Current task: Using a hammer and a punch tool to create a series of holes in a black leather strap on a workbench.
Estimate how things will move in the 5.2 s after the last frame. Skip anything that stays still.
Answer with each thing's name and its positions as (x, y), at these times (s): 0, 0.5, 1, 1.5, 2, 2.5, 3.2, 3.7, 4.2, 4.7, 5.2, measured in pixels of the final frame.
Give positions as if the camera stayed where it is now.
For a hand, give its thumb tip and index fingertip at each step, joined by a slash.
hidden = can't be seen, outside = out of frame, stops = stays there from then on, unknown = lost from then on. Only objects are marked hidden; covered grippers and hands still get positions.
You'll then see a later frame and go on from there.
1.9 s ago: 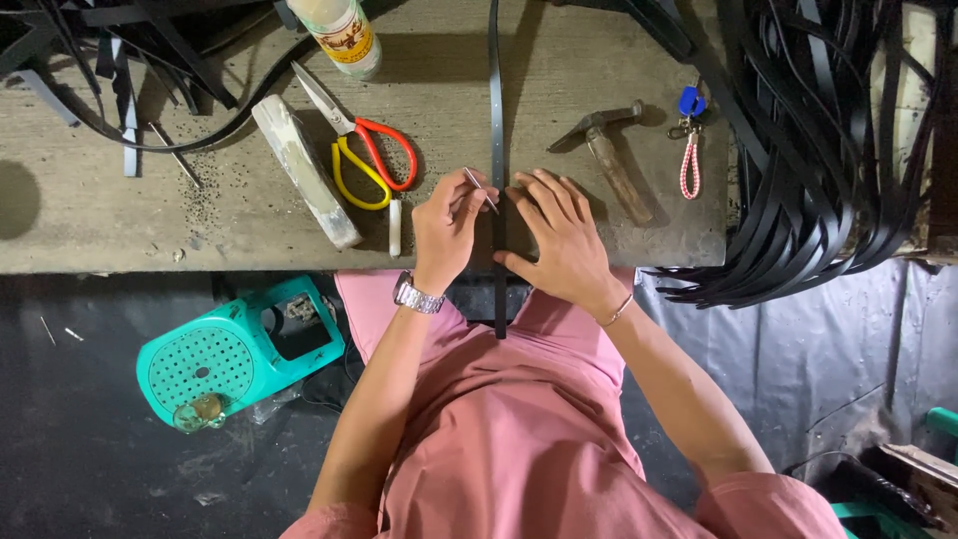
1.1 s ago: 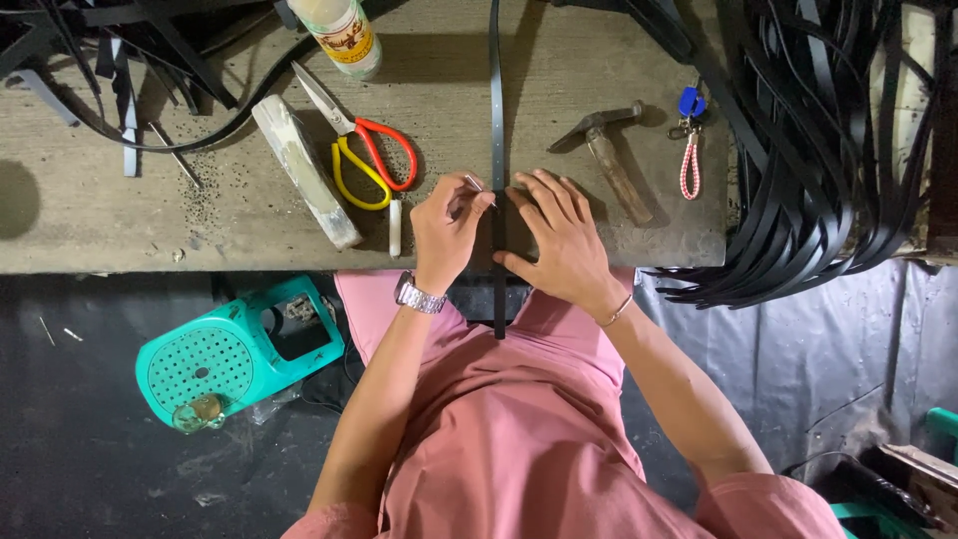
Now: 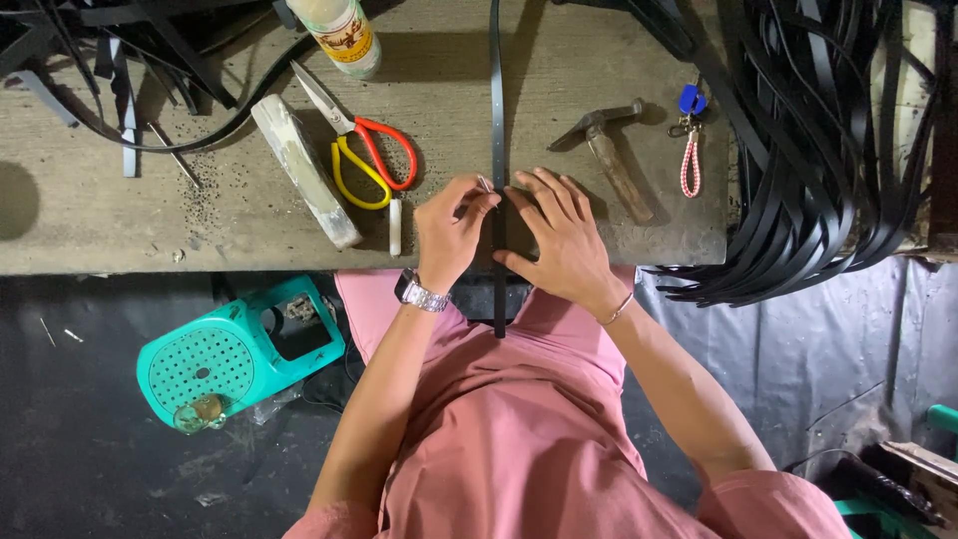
wooden-handled hammer: (608, 153) (608, 153) (608, 153) (608, 153) (610, 151) (554, 212) (612, 155) (608, 157) (608, 157) (608, 157) (599, 176)
thin metal hole punch: (486, 190) (489, 188) (485, 185) (487, 185) (504, 196) (505, 196) (501, 194) (468, 176) (480, 182) (491, 183) (498, 189)
left hand: (496, 192)/(491, 190) (500, 196)/(494, 196) (490, 188)/(486, 192) (496, 191)/(488, 193) (505, 204)/(506, 208) (503, 205)/(504, 209) (498, 202)/(506, 208) (469, 175)/(479, 184) (482, 184)/(490, 190) (493, 190)/(496, 198) (496, 197)/(501, 203)
right hand: (491, 253)/(507, 188) (495, 253)/(505, 191) (498, 252)/(507, 191) (496, 254)/(507, 191) (613, 182)/(639, 164) (556, 243)/(588, 238) (613, 179)/(632, 159) (502, 235)/(514, 197) (500, 244)/(514, 207) (506, 232)/(520, 182) (593, 207)/(611, 204)

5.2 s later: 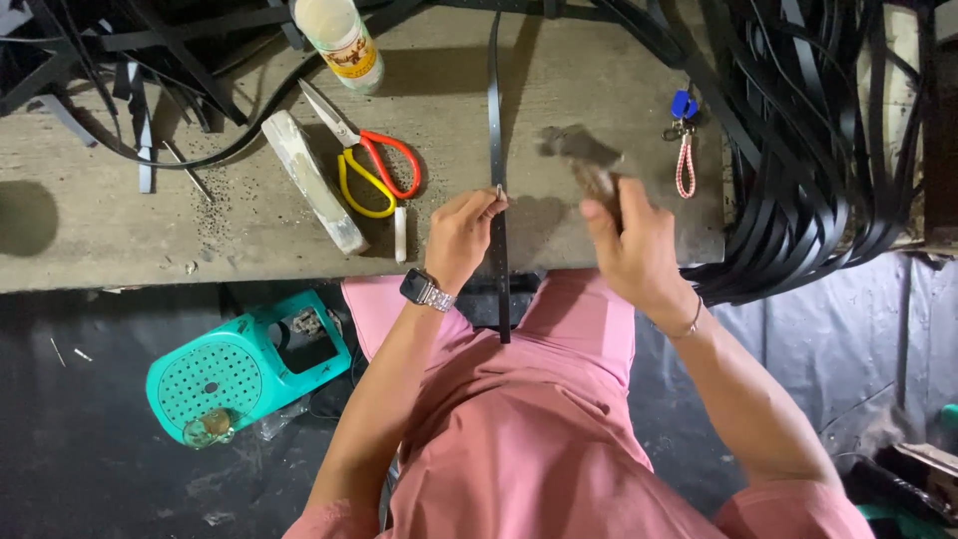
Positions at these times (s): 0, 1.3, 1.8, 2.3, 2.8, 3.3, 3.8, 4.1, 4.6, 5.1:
wooden-handled hammer: (594, 177) (596, 167) (596, 167) (596, 167) (596, 167) (585, 183) (550, 188) (595, 167) (602, 162) (602, 162)
thin metal hole punch: (498, 193) (497, 193) (478, 183) (480, 182) (492, 184) (497, 187) (499, 193) (499, 185) stops
left hand: (497, 201)/(501, 207) (494, 199)/(502, 208) (481, 185)/(485, 195) (480, 184)/(487, 194) (488, 195)/(497, 199) stops
right hand: (590, 206)/(608, 204) (496, 232)/(505, 192) (499, 244)/(502, 201) (499, 244)/(503, 193) (537, 209)/(548, 181) (572, 214)/(585, 204) (548, 210)/(569, 212) (590, 181)/(608, 160) (503, 240)/(505, 230) (501, 237)/(511, 237)

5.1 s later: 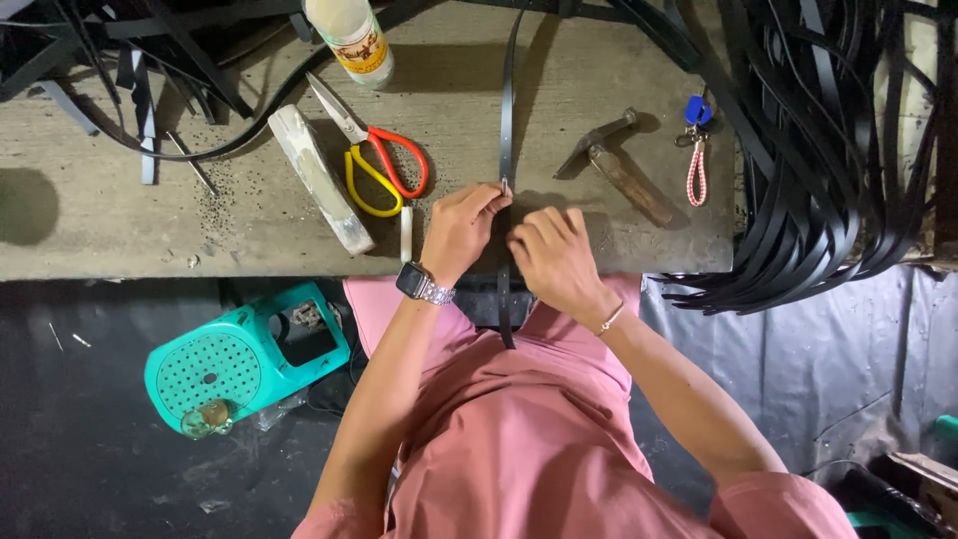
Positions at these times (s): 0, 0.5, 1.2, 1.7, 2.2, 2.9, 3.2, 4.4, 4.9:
wooden-handled hammer: (617, 169) (617, 169) (617, 169) (617, 169) (617, 169) (617, 169) (617, 169) (575, 180) (552, 201)
right hand: (509, 240)/(519, 241) (525, 238)/(529, 215) (674, 469)/(618, 475) (669, 431)/(604, 455) (490, 244)/(511, 183) (490, 269)/(511, 204) (491, 268)/(508, 197) (573, 214)/(592, 219) (559, 223)/(581, 228)

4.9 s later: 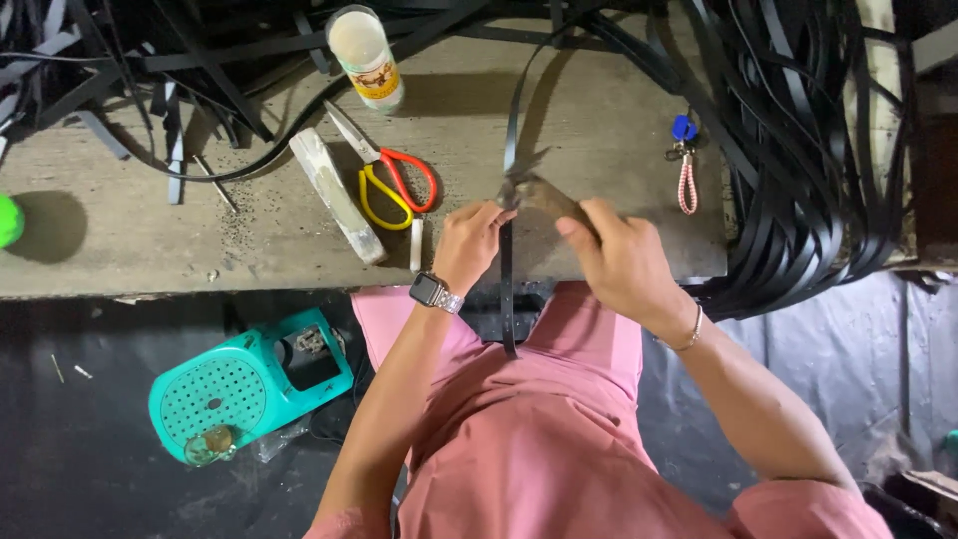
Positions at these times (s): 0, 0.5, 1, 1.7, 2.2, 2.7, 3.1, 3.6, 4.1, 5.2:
wooden-handled hammer: (554, 204) (603, 168) (603, 168) (603, 168) (603, 168) (606, 169) (568, 203) (604, 175) stops
thin metal hole punch: (510, 208) (515, 205) (477, 189) (494, 192) (502, 199) (510, 204) (510, 204) (513, 203) (490, 189) (485, 193)
left hand: (507, 211)/(504, 219) (511, 213)/(515, 216) (479, 188)/(486, 197) (499, 197)/(503, 203) (501, 204)/(508, 211) (500, 212)/(508, 212) (505, 210)/(510, 214) (508, 210)/(512, 212) (494, 198)/(497, 206) (489, 197)/(494, 200)
right hand: (561, 224)/(582, 229) (563, 214)/(566, 195) (501, 253)/(515, 200) (500, 265)/(510, 207) (501, 265)/(512, 208) (606, 197)/(620, 191) (571, 236)/(588, 237) (604, 195)/(620, 173) (505, 238)/(517, 200) (509, 259)/(507, 205)

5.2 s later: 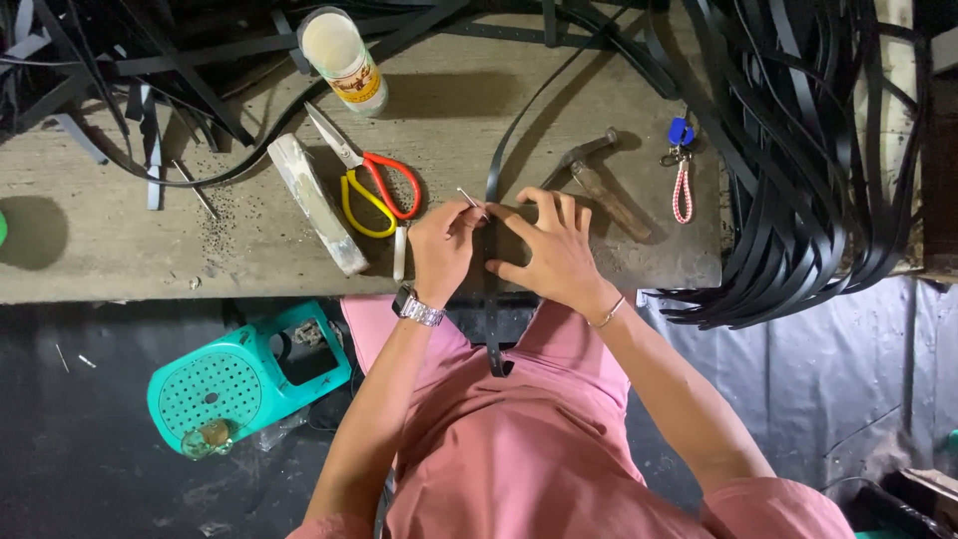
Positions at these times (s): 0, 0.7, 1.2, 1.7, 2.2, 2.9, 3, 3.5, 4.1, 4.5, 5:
wooden-handled hammer: (593, 183) (593, 183) (592, 182) (535, 209) (596, 175) (602, 172) (602, 172) (602, 172) (602, 172) (598, 166) (556, 182)
thin metal hole punch: (472, 202) (484, 205) (492, 209) (492, 207) (494, 207) (446, 184) (461, 184) (476, 181) (490, 185) stops
left hand: (475, 206)/(481, 209) (482, 210)/(491, 213) (483, 215)/(493, 218) (482, 215)/(493, 218) (488, 214)/(493, 216) (450, 184)/(464, 193) (464, 183)/(472, 190) (481, 187)/(490, 187) (486, 196)/(494, 194) (482, 199)/(493, 195) (486, 200)/(496, 202)
right hand: (497, 269)/(495, 213) (496, 268)/(495, 211) (590, 207)/(611, 193) (545, 242)/(555, 235) (592, 195)/(611, 180) (486, 246)/(496, 200) (485, 249)/(499, 195) (485, 249)/(501, 194) (489, 242)/(506, 190) (596, 183)/(616, 179) (569, 219)/(571, 220)

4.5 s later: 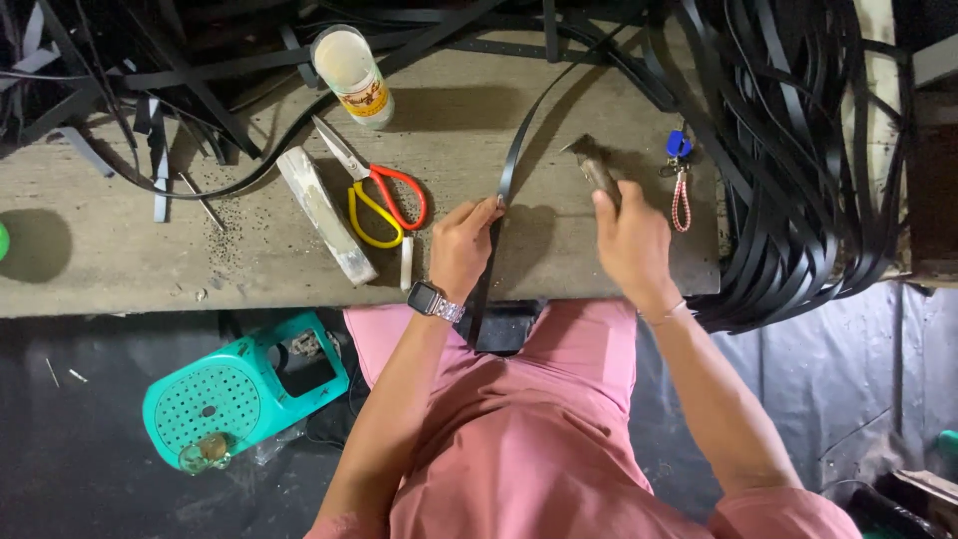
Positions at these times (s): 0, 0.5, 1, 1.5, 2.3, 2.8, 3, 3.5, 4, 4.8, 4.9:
wooden-handled hammer: (599, 178) (563, 194) (593, 180) (590, 188) stops
thin metal hole punch: (500, 201) (499, 201) (499, 204) (458, 197) (472, 322) (429, 304) (454, 301) (490, 311) (465, 246) (462, 236) (459, 237)
black leather strap with holes: (504, 186) (504, 186) (504, 186) (503, 188) (494, 218) (461, 214) (472, 216) (500, 208) (521, 193) stops
left hand: (487, 210)/(498, 206) (491, 211)/(500, 213) (494, 209)/(501, 213) (459, 198)/(469, 196) (473, 325)/(483, 339) (430, 301)/(444, 312) (457, 306)/(467, 315) (491, 306)/(500, 328) (464, 246)/(474, 243) (469, 240)/(467, 234) (463, 238)/(463, 234)
right hand: (597, 194)/(617, 190) (577, 230)/(577, 231) (591, 200)/(611, 183) (487, 256)/(502, 205) (504, 241)/(511, 191) (489, 403)/(490, 396) (521, 334)/(502, 331) (496, 286)/(488, 283) (533, 227)/(533, 206) (576, 213)/(597, 191) (589, 209)/(613, 196)

